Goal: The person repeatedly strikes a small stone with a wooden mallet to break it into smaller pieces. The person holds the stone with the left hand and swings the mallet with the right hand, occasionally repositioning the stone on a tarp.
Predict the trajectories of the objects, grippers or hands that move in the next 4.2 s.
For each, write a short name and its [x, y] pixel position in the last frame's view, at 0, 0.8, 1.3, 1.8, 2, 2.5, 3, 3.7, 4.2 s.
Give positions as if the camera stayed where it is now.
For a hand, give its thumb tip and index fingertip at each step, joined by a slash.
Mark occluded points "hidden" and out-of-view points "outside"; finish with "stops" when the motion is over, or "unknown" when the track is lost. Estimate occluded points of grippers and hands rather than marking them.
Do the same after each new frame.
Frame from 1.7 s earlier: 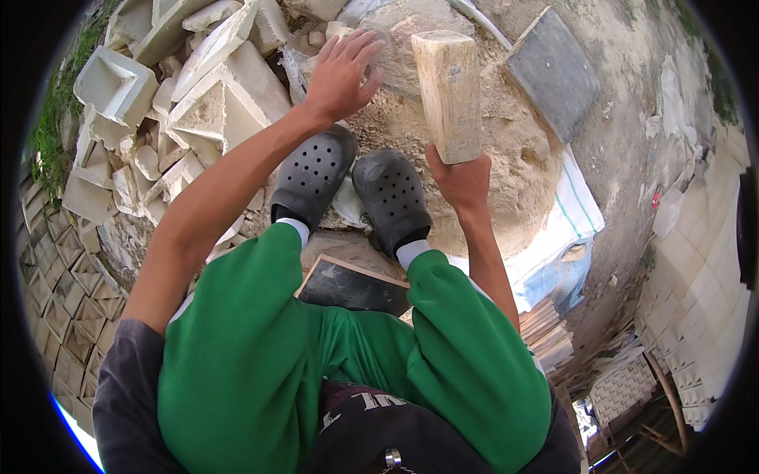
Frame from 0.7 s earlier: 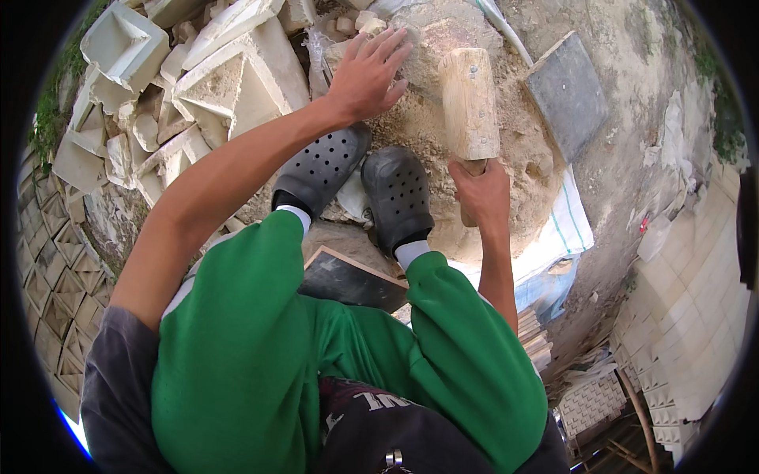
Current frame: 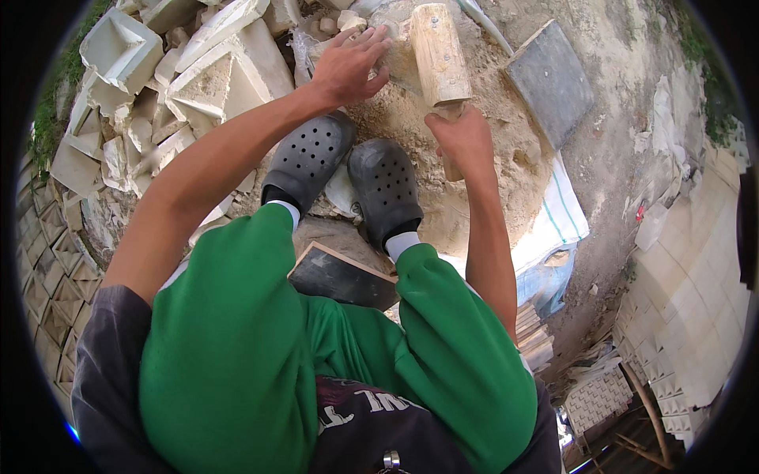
wooden mallet: [440, 62] [509, 100] [512, 109] [510, 110] [510, 108] [500, 103] [481, 103] [457, 100] [462, 101]
small pale stone: [351, 21] [351, 21] [351, 21] [351, 21] [351, 21] [351, 21] [353, 29] [404, 37] [406, 44]
left hand: [383, 67]/[387, 37] [438, 59]/[433, 14] [434, 90]/[425, 41] [426, 20]/outside [444, 127]/[462, 88] [422, 159]/[444, 134] [346, 45]/[351, 16] [393, 51]/[400, 21] [394, 59]/[400, 29]
right hand: [431, 118]/[446, 120] [474, 137]/[478, 148] [477, 145]/[480, 154] [473, 148]/[477, 157] [475, 148]/[478, 157] [468, 148]/[469, 154] [452, 151]/[454, 155] [423, 140]/[430, 148] [423, 139]/[427, 146]

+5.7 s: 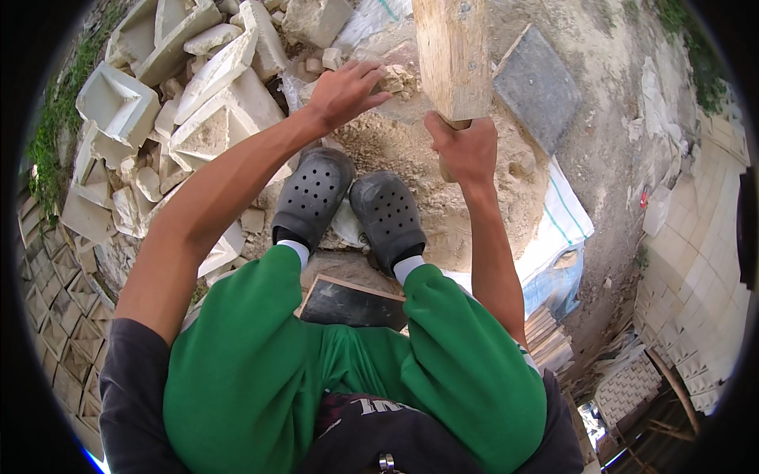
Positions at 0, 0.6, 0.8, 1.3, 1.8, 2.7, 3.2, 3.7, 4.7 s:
wooden mallet: [454, 62] [449, 93] [471, 99] [467, 93] [429, 89] [428, 86] [461, 104] [451, 96] [426, 87]
small pale stone: [396, 79] [405, 82] [409, 85] [404, 82] [395, 79] [389, 80] [397, 97] [403, 78] [381, 66]
left hand: [385, 97]/[382, 74] [400, 98]/[405, 66] [398, 95]/[409, 68] [393, 95]/[401, 64] [389, 88]/[386, 71] [385, 88]/[378, 82] [394, 109]/[392, 104] [395, 84]/[394, 76] [376, 72]/[365, 66]
right hand: [430, 115]/[439, 109] [420, 139]/[431, 137] [427, 139]/[441, 131] [424, 132]/[427, 135] [411, 139]/[417, 143] [415, 134]/[426, 136] [434, 148]/[439, 156] [421, 143]/[426, 147] [415, 139]/[423, 141]

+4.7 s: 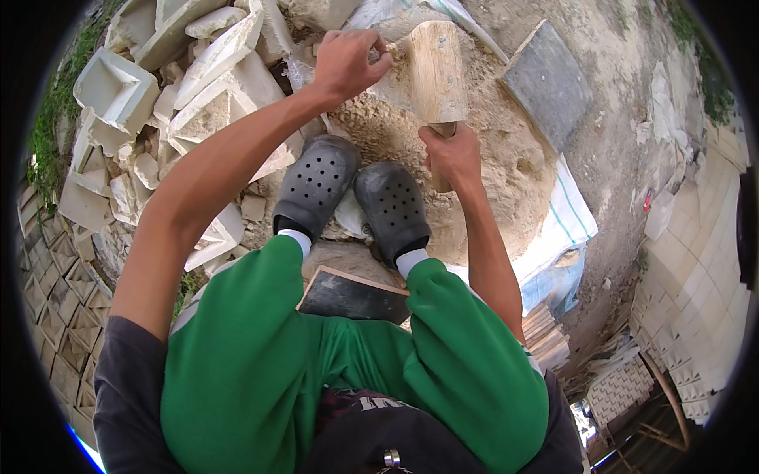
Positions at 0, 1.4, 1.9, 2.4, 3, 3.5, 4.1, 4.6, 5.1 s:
wooden mallet: [438, 77] [468, 83] [449, 88] [442, 79] [454, 79] [458, 78] [445, 80] [429, 76] [429, 74]
small pale stone: [393, 53] [408, 61] [411, 60] [405, 63] [407, 67] [406, 64] [404, 69] [399, 60] [398, 57]
left hand: [386, 59]/[375, 52] [407, 67]/[404, 56] [407, 67]/[404, 57] [399, 69]/[400, 61] [400, 72]/[403, 61] [403, 68]/[402, 60] [396, 74]/[397, 67] [396, 71]/[394, 60] [394, 65]/[393, 56]

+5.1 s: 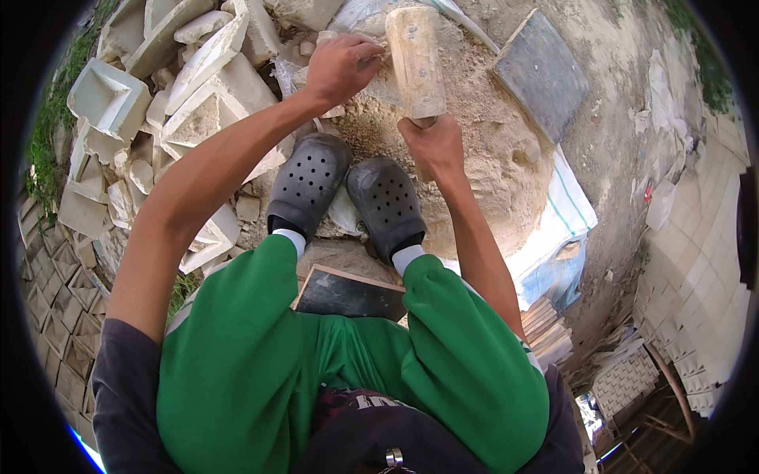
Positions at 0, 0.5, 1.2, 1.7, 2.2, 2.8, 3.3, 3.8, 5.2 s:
wooden mallet: [416, 68] [408, 71] [443, 62] [451, 57] [461, 61] [421, 70] [433, 70] [425, 72] [427, 69]
left hand: [381, 61]/[380, 52] [375, 64]/[375, 55] [397, 63]/[397, 54] [384, 60]/[384, 46] [383, 79]/[380, 57] [388, 80]/[381, 70] [385, 80]/[382, 70] [383, 77]/[382, 69] [383, 74]/[380, 65]
right hand: [400, 120]/[410, 118] [399, 119]/[410, 115] [422, 113]/[436, 122] [408, 108]/[419, 97] [413, 111]/[419, 102] [408, 122]/[421, 113] [411, 117]/[419, 109] [411, 122]/[424, 116] [420, 124]/[430, 119]

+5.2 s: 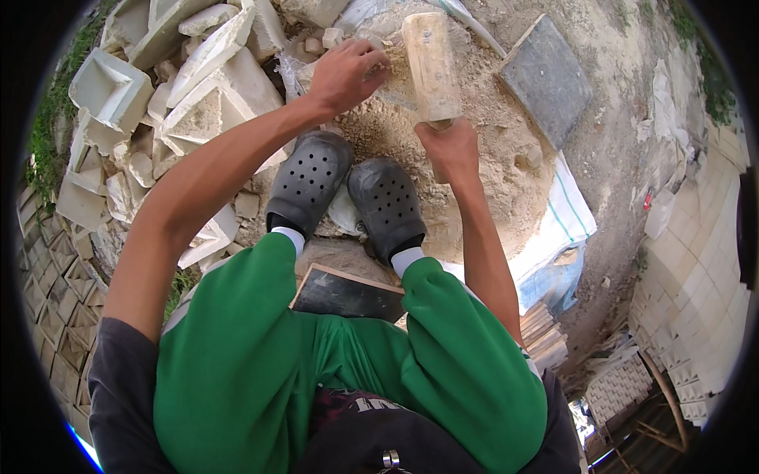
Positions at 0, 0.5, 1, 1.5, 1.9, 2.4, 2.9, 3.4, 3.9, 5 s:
wooden mallet: [432, 70] [458, 57] [470, 59] [441, 62] [453, 61] [454, 64] [442, 67] [453, 71] [455, 60] [434, 70]
left hand: [387, 74]/[385, 64] [392, 66]/[388, 56] [386, 69]/[381, 61] [386, 71]/[381, 64] [388, 70]/[385, 61] [385, 72]/[384, 63] [383, 78]/[380, 67] [392, 91]/[391, 81] [399, 68]/[396, 57] [371, 91]/[370, 79]
right hand: [423, 125]/[433, 120] [426, 109]/[434, 107] [422, 109]/[433, 96] [415, 118]/[430, 108] [425, 119]/[437, 114] [417, 121]/[429, 108] [410, 125]/[424, 113] [416, 124]/[430, 110] [436, 121]/[449, 122] [410, 124]/[424, 112]

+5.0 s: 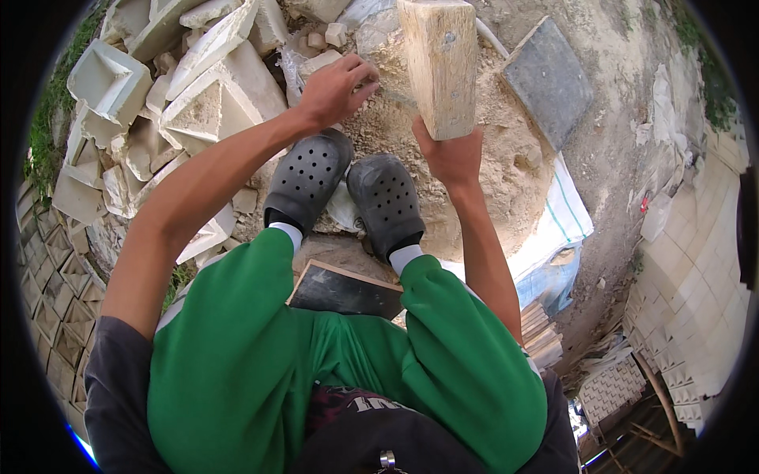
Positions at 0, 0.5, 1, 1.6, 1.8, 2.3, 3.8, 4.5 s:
wooden mallet: [440, 69] [437, 67] [467, 96] [456, 87] [462, 77] [439, 73] [475, 70] [452, 93]
left hand: [376, 88]/[375, 76] [383, 60]/[381, 51] [401, 65]/[401, 57] [390, 55]/[391, 40] [385, 55]/[384, 39] [380, 65]/[382, 50] [376, 67]/[377, 51] [395, 60]/[397, 54]
right hand: [414, 122]/[428, 110] [404, 122]/[421, 109] [434, 143]/[441, 150] [429, 142]/[442, 141] [416, 129]/[430, 116] [411, 120]/[422, 107] [430, 125]/[439, 119] [432, 149]/[440, 152]

